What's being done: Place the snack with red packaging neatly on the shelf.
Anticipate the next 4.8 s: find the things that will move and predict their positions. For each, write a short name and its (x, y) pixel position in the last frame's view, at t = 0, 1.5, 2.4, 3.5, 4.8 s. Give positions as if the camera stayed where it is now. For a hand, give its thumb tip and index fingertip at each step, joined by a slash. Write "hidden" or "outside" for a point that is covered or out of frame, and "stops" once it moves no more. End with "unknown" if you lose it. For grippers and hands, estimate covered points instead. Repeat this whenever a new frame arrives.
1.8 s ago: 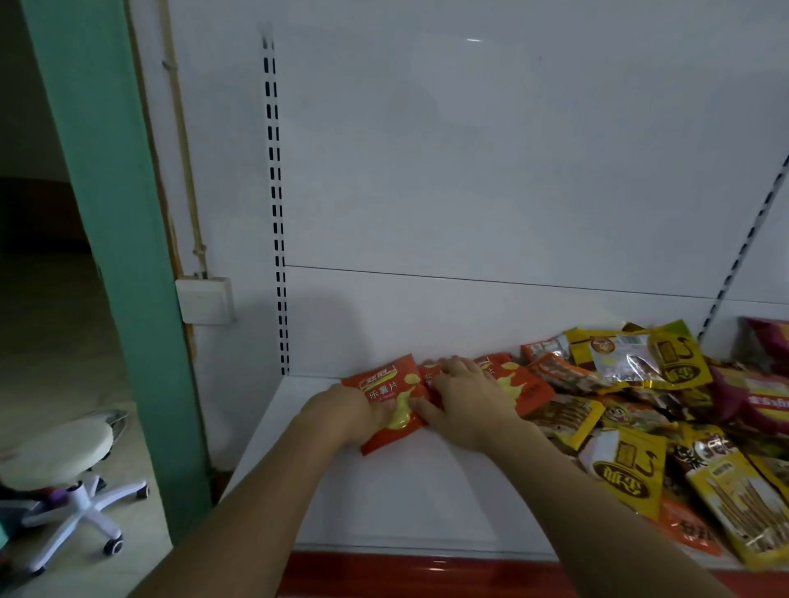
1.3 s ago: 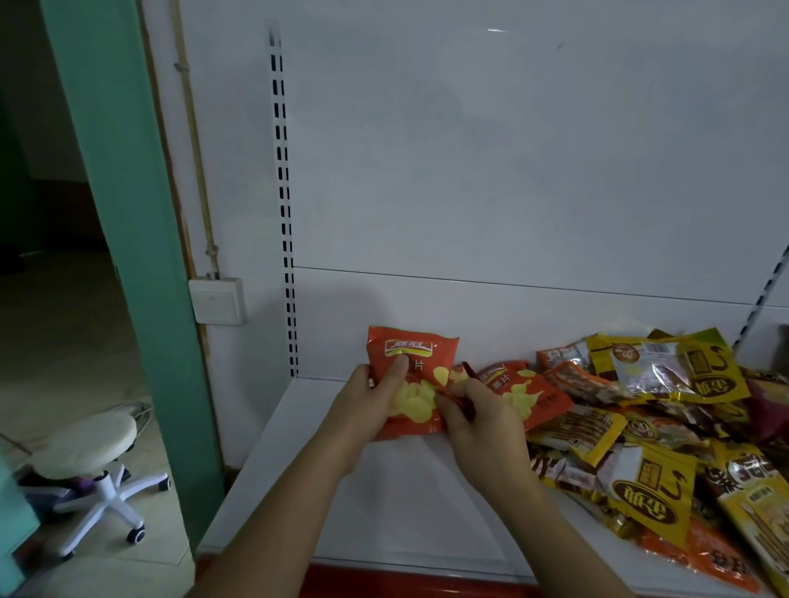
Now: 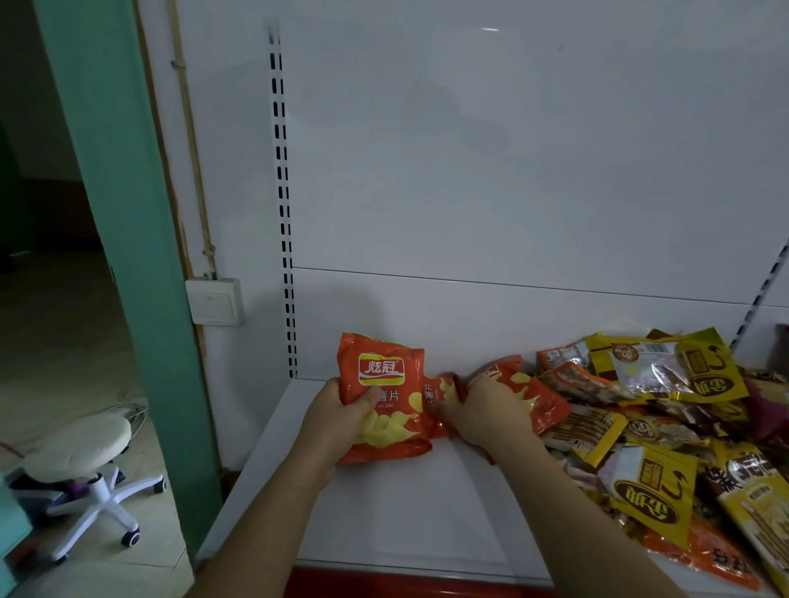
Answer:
red chip bag: (383, 399) (397, 316) (367, 328) hidden outside
red chip bag: (443, 398) (425, 370) (400, 389) outside outside
red chip bag: (528, 393) (528, 393) (494, 356) outside outside
left hand: (380, 382)/(371, 375) (435, 358)/(399, 346) (415, 371)/(380, 356) outside outside
right hand: (438, 395)/(462, 407) (456, 401)/(460, 437) (520, 355)/(519, 364) outside outside

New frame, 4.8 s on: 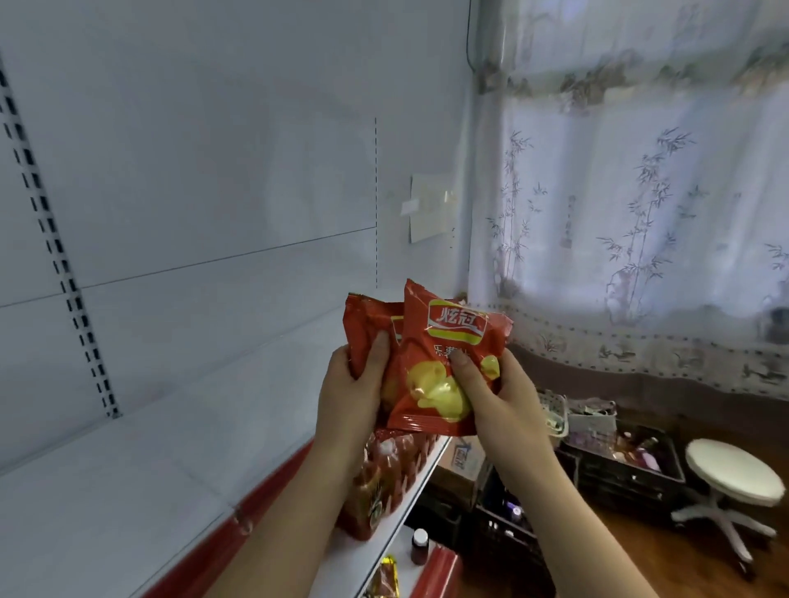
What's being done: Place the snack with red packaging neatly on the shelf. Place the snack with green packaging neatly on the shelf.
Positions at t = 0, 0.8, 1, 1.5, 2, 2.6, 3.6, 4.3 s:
red chip bag: (359, 323) (367, 284) (368, 285) (381, 294) (389, 287) (392, 285) (408, 285) hidden
red chip bag: (387, 351) (385, 276) (380, 276) (381, 277) (380, 274) (387, 281) (418, 271) hidden
red chip bag: (446, 363) (406, 273) (395, 274) (390, 273) (386, 278) (390, 275) (427, 265) hidden
left hand: (388, 324)/(380, 334) (351, 280)/(345, 290) (344, 284)/(338, 296) (342, 292)/(335, 311) (343, 282)/(343, 301) (351, 283)/(324, 293) (304, 346)/(243, 345) unknown
right hand: (455, 350)/(458, 337) (406, 266)/(405, 270) (390, 270)/(390, 276) (378, 272)/(376, 278) (375, 277)/(377, 284) (389, 275)/(381, 281) (332, 322)/(299, 302) outside

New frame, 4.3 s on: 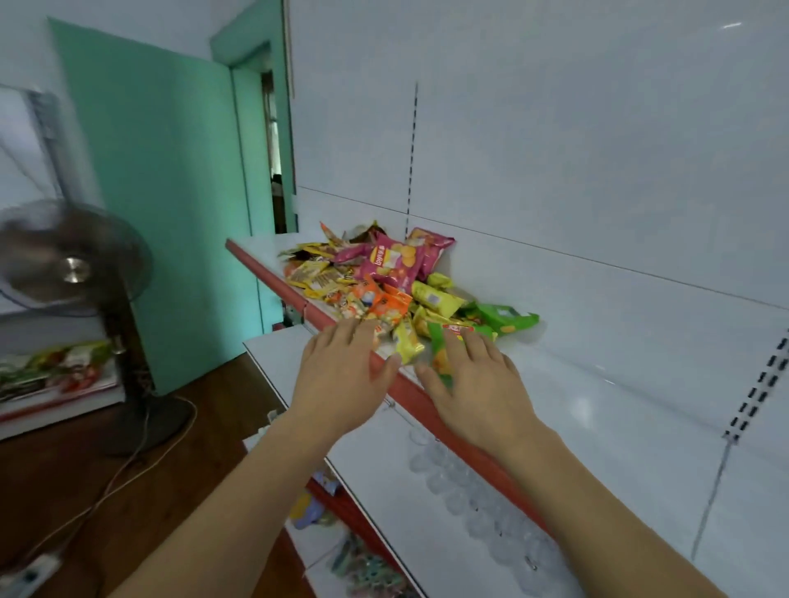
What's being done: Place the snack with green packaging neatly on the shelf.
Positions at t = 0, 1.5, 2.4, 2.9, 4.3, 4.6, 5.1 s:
green chip bag: (449, 339) (448, 358) (431, 270) (442, 271) outside outside outside
green chip bag: (502, 318) (502, 318) (498, 312) (521, 285) outside outside outside
left hand: (398, 350)/(374, 315) (447, 332)/(432, 326) (432, 260)/(431, 255) (450, 267)/(447, 256) outside outside outside
right hand: (420, 361)/(443, 326) (452, 348)/(474, 373) (480, 302)/(498, 327) (526, 286)/(546, 277) outside outside outside

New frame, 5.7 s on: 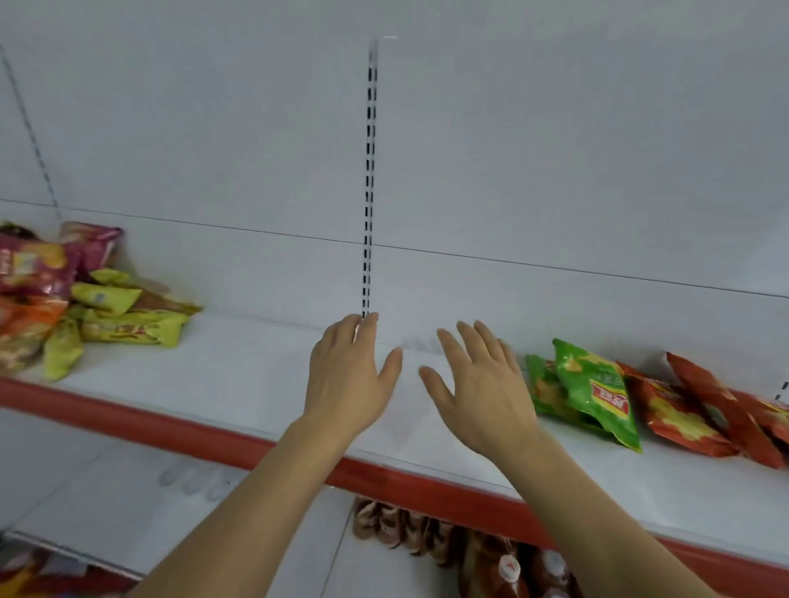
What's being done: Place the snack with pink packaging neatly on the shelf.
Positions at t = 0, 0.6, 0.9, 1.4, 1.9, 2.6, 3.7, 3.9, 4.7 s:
pink Lay's chip bag: (34, 268) (34, 268) (34, 268) (28, 267) (47, 251) outside outside outside outside
pink Lay's chip bag: (92, 243) (92, 243) (92, 243) (92, 243) (92, 243) (96, 251) outside outside outside
left hand: (394, 347)/(372, 312) (90, 334)/(76, 305) (35, 303)/(19, 279) (4, 266)/outside (9, 240)/(4, 221) outside outside outside outside
right hand: (428, 365)/(443, 331) (102, 337)/(162, 303) (57, 293)/(100, 266) (23, 268)/(39, 233) (48, 231)/(53, 233) (65, 254)/(98, 258) outside/(5, 215) outside outside

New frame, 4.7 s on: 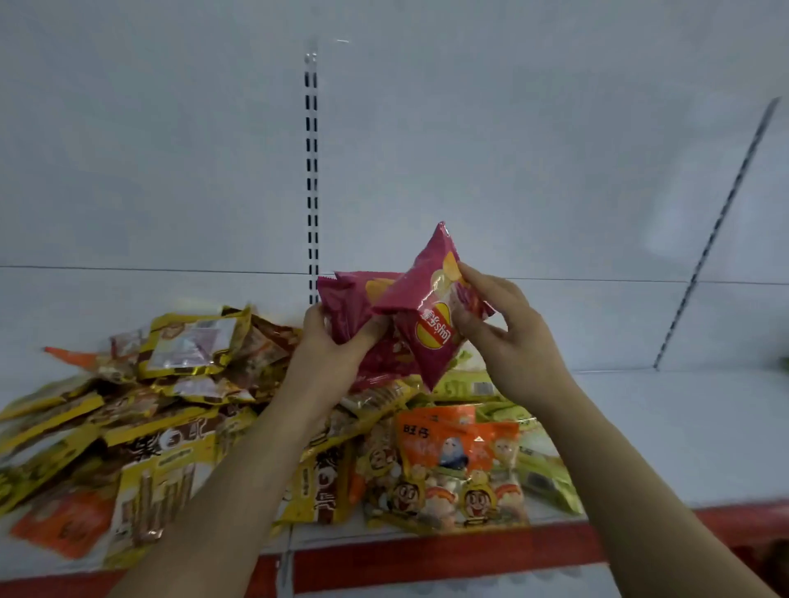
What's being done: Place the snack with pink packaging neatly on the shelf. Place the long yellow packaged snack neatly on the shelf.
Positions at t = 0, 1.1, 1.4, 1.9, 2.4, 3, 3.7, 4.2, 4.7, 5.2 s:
pink Lay's chip bag: (335, 303) (777, 351) (754, 344) (772, 330) (767, 339) (753, 353) stops
pink Lay's chip bag: (374, 323) outside outside (783, 357) outside outside stops
pink Lay's chip bag: (433, 305) outside outside outside outside outside stops
long yellow snack pack: (470, 387) (470, 387) (470, 387) (470, 387) (470, 387) (470, 387) (470, 387) (487, 385) (545, 361) (513, 383)
long yellow snack pack: (547, 478) (547, 478) (547, 478) (547, 478) (547, 478) (547, 478) (547, 478) (547, 478) (547, 478) (543, 442)
left hand: (386, 310)/(349, 296) outside/(786, 361) outside outside/(778, 354) outside/(763, 347) outside/(782, 333) (605, 404)/(563, 375) (510, 394)/(488, 381) (569, 345)/(535, 357) (526, 336)/(506, 345)
right hand: (459, 306)/(460, 264) outside outside outside outside outside (666, 408)/(620, 357) (539, 437)/(519, 406) (567, 385)/(568, 385) (553, 447)/(543, 438)

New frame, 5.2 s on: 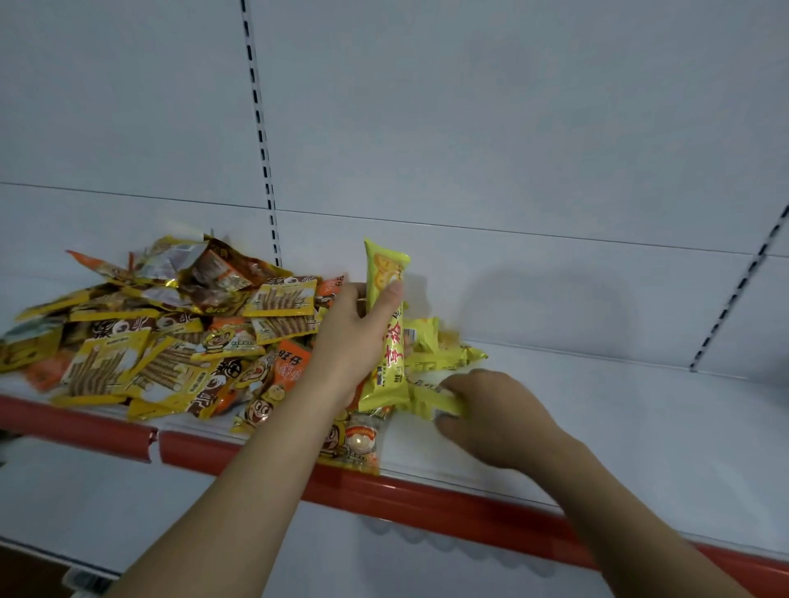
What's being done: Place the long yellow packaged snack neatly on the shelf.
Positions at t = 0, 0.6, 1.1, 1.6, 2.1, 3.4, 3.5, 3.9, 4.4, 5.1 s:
long yellow snack pack: (386, 327) (392, 309) (342, 308) (477, 310) (693, 376) (708, 406) (713, 406) (715, 392) stops
long yellow snack pack: (433, 401) (439, 332) (393, 333) (526, 344) (750, 425) (751, 393) (756, 389) (774, 410) (774, 410) hidden
long yellow snack pack: hidden hidden hidden (580, 326) (767, 389) (776, 382) (782, 376) outside outside hidden
long yellow snack pack: (441, 359) (441, 359) (441, 359) (441, 359) (441, 359) (441, 359) (441, 359) (441, 359) (468, 363) (368, 272)
left hand: (402, 277)/(394, 288) (447, 307)/(410, 295) (394, 312)/(360, 293) (541, 320)/(491, 299) (771, 387)/(675, 353) (718, 354)/(692, 382) (712, 353)/(685, 377) (610, 340)/(580, 327) (463, 371)/(456, 349) (400, 272)/(394, 282)
right hand: (435, 407)/(441, 398) (433, 352)/(456, 374) (408, 354)/(406, 323) (598, 351)/(599, 351) outside (774, 394)/(779, 390) (772, 388)/(776, 376) (632, 367)/(627, 331) (478, 375)/(469, 337) (423, 328)/(411, 316)

